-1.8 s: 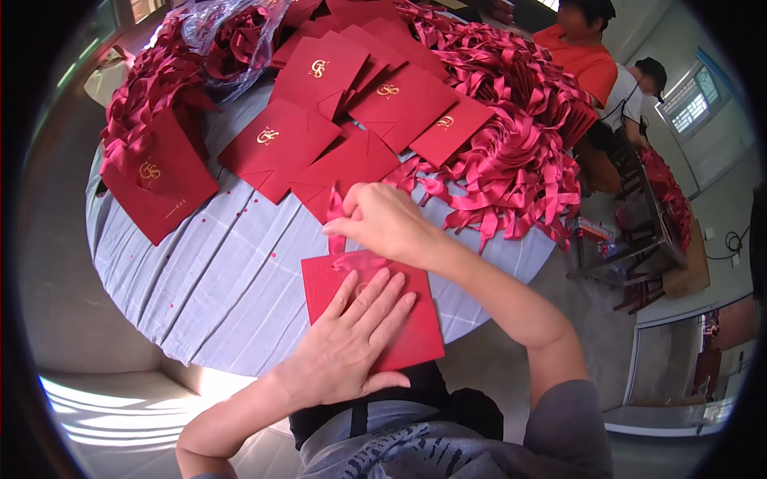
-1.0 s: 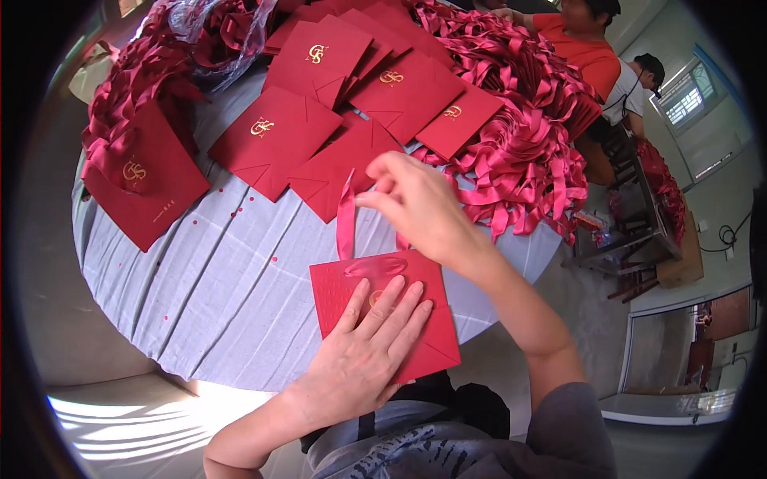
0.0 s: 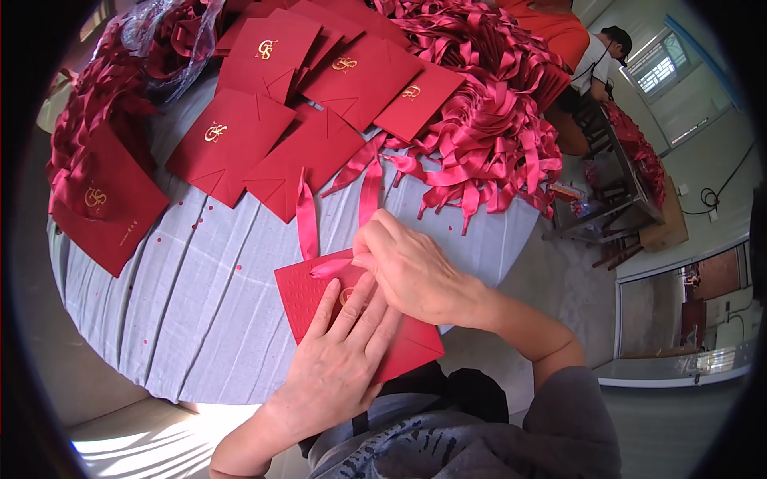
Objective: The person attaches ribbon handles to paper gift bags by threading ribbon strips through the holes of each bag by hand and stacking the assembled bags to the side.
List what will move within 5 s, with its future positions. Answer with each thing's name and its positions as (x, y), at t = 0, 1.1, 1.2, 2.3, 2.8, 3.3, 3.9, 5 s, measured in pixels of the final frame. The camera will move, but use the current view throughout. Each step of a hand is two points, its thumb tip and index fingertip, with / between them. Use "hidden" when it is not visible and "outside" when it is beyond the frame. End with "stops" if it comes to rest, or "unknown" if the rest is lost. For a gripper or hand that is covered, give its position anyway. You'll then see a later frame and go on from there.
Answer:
red paper gift bag with gold logo: (358, 317) (374, 326) (376, 325) (339, 238) (350, 235) (351, 236) (318, 214) (259, 205)
pink satin ribbon handle: (336, 265) (357, 278) (357, 278) (278, 188) (267, 188) (231, 191) hidden hidden
left hand: (377, 378)/(397, 300) (397, 382)/(417, 309) (393, 382)/(415, 309) (255, 236)/(260, 197) (240, 238)/(254, 208) (231, 265)/(242, 256) (233, 205)/(233, 197) (187, 175)/(186, 177)
right hand: (366, 258)/(370, 248) (332, 181)/(340, 163) (344, 166)/(349, 148) (386, 203)/(374, 171) (385, 187)/(378, 161) (353, 137)/(341, 149) (508, 150)/(509, 146) (387, 179)/(391, 177)

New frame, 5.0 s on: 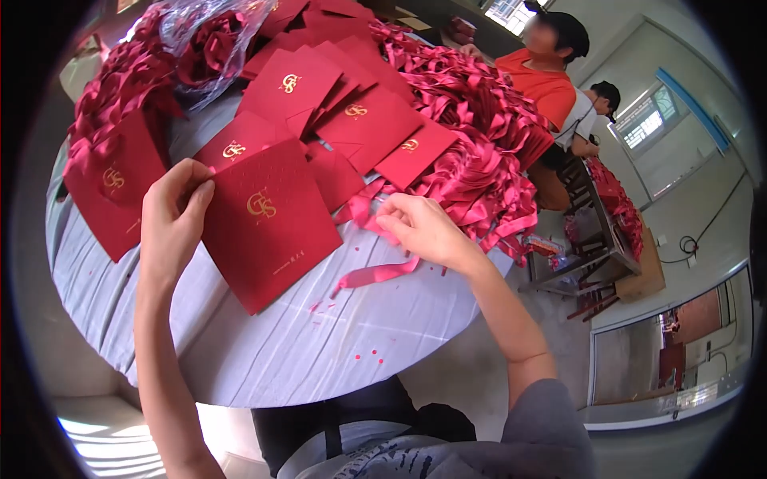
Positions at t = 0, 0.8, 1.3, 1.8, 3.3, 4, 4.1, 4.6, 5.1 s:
red paper gift bag with gold logo: (266, 225) (286, 223) (309, 245) (311, 248) (358, 233) (382, 222) (380, 222) (369, 222) (361, 208)
pink satin ribbon handle: hidden hidden hidden (327, 142) (315, 161) (310, 167) (309, 168) (306, 172) (385, 143)
pink satin ribbon strip: (381, 272) (395, 266) (321, 214) (319, 227) (368, 275) (358, 267) (353, 263) (359, 270) (341, 248)
left hand: (206, 184)/(204, 185) (224, 193)/(230, 187) (248, 201)/(262, 191) (273, 222)/(276, 203) (320, 228)/(327, 191) (341, 238)/(361, 209) (337, 239)/(354, 203) (327, 232)/(338, 208) (315, 212)/(321, 190)
right hand: (379, 219)/(382, 218) (379, 199)/(376, 193) (289, 206)/(299, 204) (295, 216)/(312, 216) (348, 197)/(350, 202) (281, 116)/(282, 131) (267, 104)/(269, 119) (308, 55)/(299, 71) (363, 282)/(364, 277)

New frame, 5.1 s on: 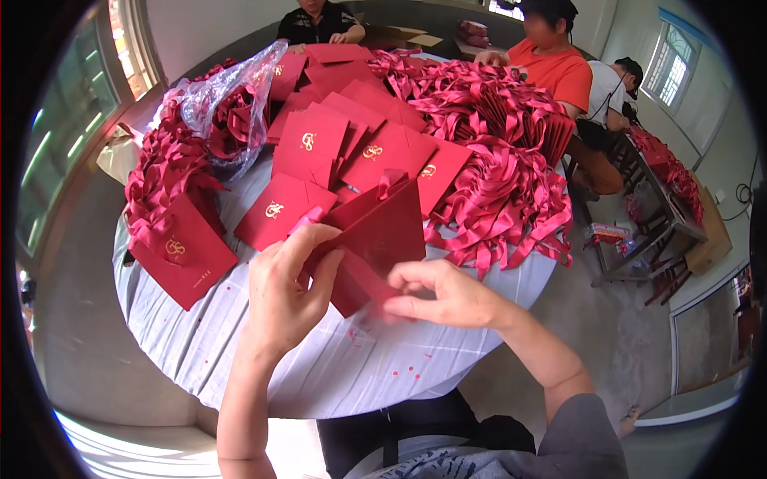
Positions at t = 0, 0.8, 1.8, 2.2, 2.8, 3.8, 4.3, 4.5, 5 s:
red paper gift bag with gold logo: (374, 245) (372, 247) (391, 259) (380, 268) (387, 271) (406, 257) (406, 255) (407, 263) (416, 260)
pink satin ribbon handle: (388, 182) (391, 186) (403, 190) (393, 191) (403, 192) (411, 198) (414, 195) (416, 197) (422, 204)
pink satin ribbon strip: (369, 281) (402, 264) (436, 321) (408, 317) (414, 328) (402, 329) (405, 324) (413, 319) (416, 320)
left hand: (336, 256)/(335, 237) (318, 255)/(322, 237) (369, 229)/(373, 212) (366, 231)/(377, 216) (375, 244)/(383, 221) (388, 258)/(403, 224) (390, 255)/(411, 223) (393, 246)/(409, 218) (398, 256)/(407, 238)
right hand: (390, 308)/(395, 303) (494, 278)/(491, 268) (481, 253)/(469, 237) (410, 242)/(416, 233) (408, 242)/(421, 242) (411, 241)/(420, 243) (415, 240)/(425, 238) (416, 239)/(427, 234) (422, 251)/(433, 246)

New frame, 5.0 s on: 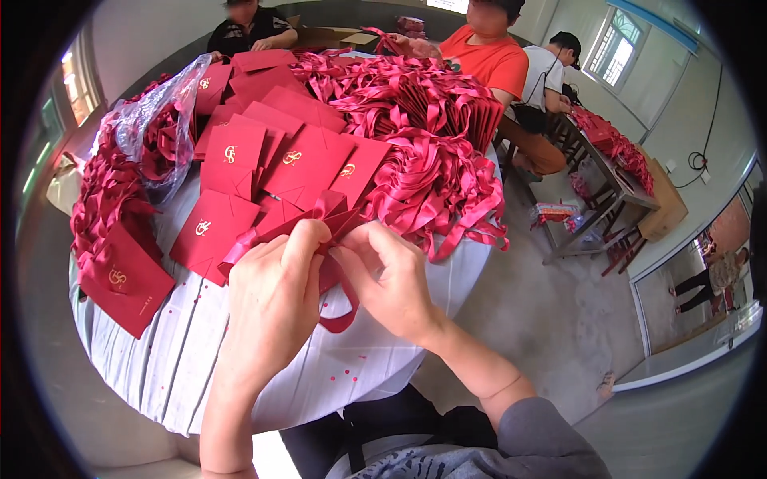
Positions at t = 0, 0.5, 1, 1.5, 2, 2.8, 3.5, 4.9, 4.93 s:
red paper gift bag with gold logo: (328, 261) (332, 258) (334, 259) (329, 255) (335, 252) (339, 248) (337, 254) (327, 254) (326, 253)
pink satin ribbon strip: (339, 322) (340, 307) (340, 313) (320, 196) (327, 187) (328, 193) (333, 192) (322, 182) (325, 180)
left hand: (311, 259)/(316, 240) (310, 254)/(316, 238) (313, 255)/(315, 239) (309, 252)/(307, 239) (314, 258)/(310, 247) (321, 251)/(317, 249) (310, 269)/(324, 239) (297, 254)/(305, 229) (298, 253)/(306, 227)
right hand: (338, 252)/(348, 245) (335, 224)/(336, 219) (327, 227)/(331, 228) (323, 119)/(313, 128) (318, 110)/(339, 140) (313, 171)/(312, 164) (307, 135)/(313, 136) (307, 191)/(290, 215) (307, 189)/(292, 212)

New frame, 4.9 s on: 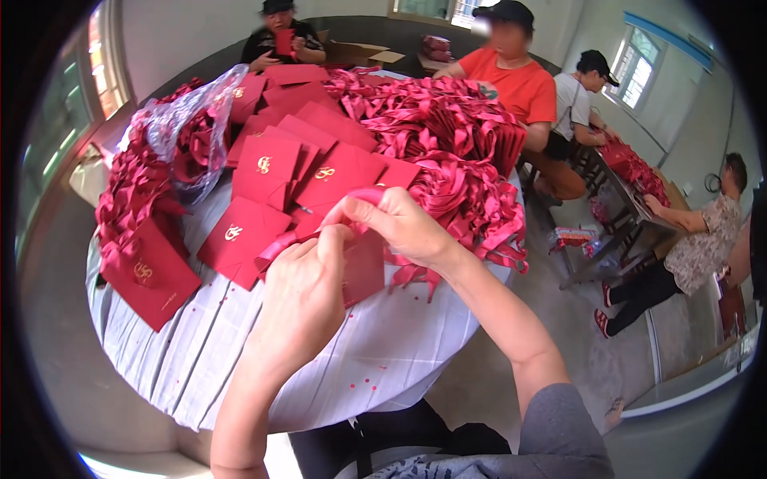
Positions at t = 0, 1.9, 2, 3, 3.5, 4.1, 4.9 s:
red paper gift bag with gold logo: (360, 266) (318, 349) (318, 349) (318, 355) (321, 362) (323, 364) (325, 367)
pink satin ribbon handle: hidden (319, 266) (318, 266) (312, 274) (243, 308) stops
pink satin ribbon strip: (362, 198) (296, 313) (297, 312) (292, 318) (296, 323) (296, 330) (303, 333)
left hand: (332, 264)/(342, 240) (266, 269)/(274, 265) (264, 267)/(272, 262) (236, 252)/(229, 242) (363, 380)/(341, 321) (365, 384)/(344, 326) (357, 385)/(354, 342)
right hand: (345, 205)/(328, 226) (310, 270)/(310, 280) (310, 272)/(311, 282) (302, 282)/(303, 289) (308, 269)/(308, 271) (334, 227)/(340, 214) (326, 319)/(326, 313)

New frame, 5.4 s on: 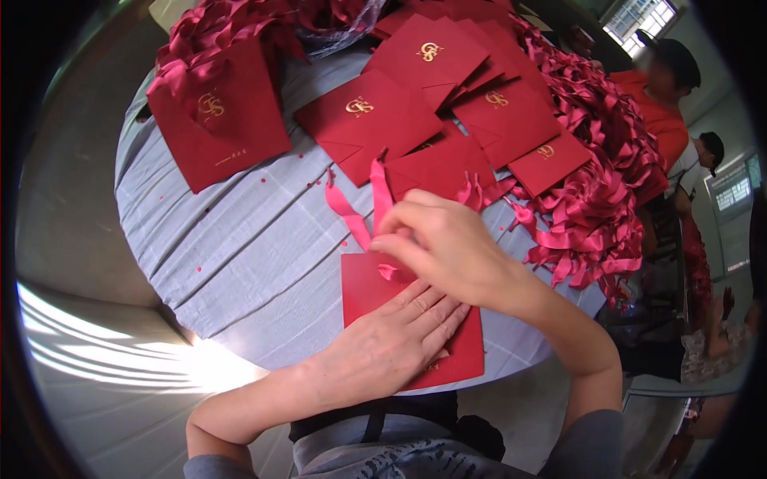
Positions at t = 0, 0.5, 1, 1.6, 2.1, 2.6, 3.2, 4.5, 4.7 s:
red paper gift bag with gold logo: (412, 321) (407, 323) (412, 320) (414, 318) (420, 316) (360, 275) (181, 182) (236, 114) (237, 131)
pink satin ribbon handle: (346, 212) (354, 196) (370, 208) (353, 204) (376, 199) (373, 140) hidden hidden hidden
pink satin ribbon strip: (395, 272) (382, 267) (409, 267) (390, 267) (399, 265) (373, 223) (155, 145) (226, 73) (228, 89)
left hand: (441, 350)/(463, 304) (437, 355)/(454, 312) (444, 350)/(467, 301) (435, 354)/(460, 305) (450, 349)/(469, 303) (429, 319)/(460, 270) (153, 174)/(144, 149) (144, 24)/(189, 21) (119, 96)/(140, 87)
right hand: (383, 244)/(391, 231) (370, 220)/(389, 223) (392, 190)/(418, 193) (373, 240)/(391, 221) (378, 222)/(391, 224) (367, 178)/(382, 170) (224, 122)/(221, 103) (296, 82)/(291, 57) (273, 106)/(285, 98)

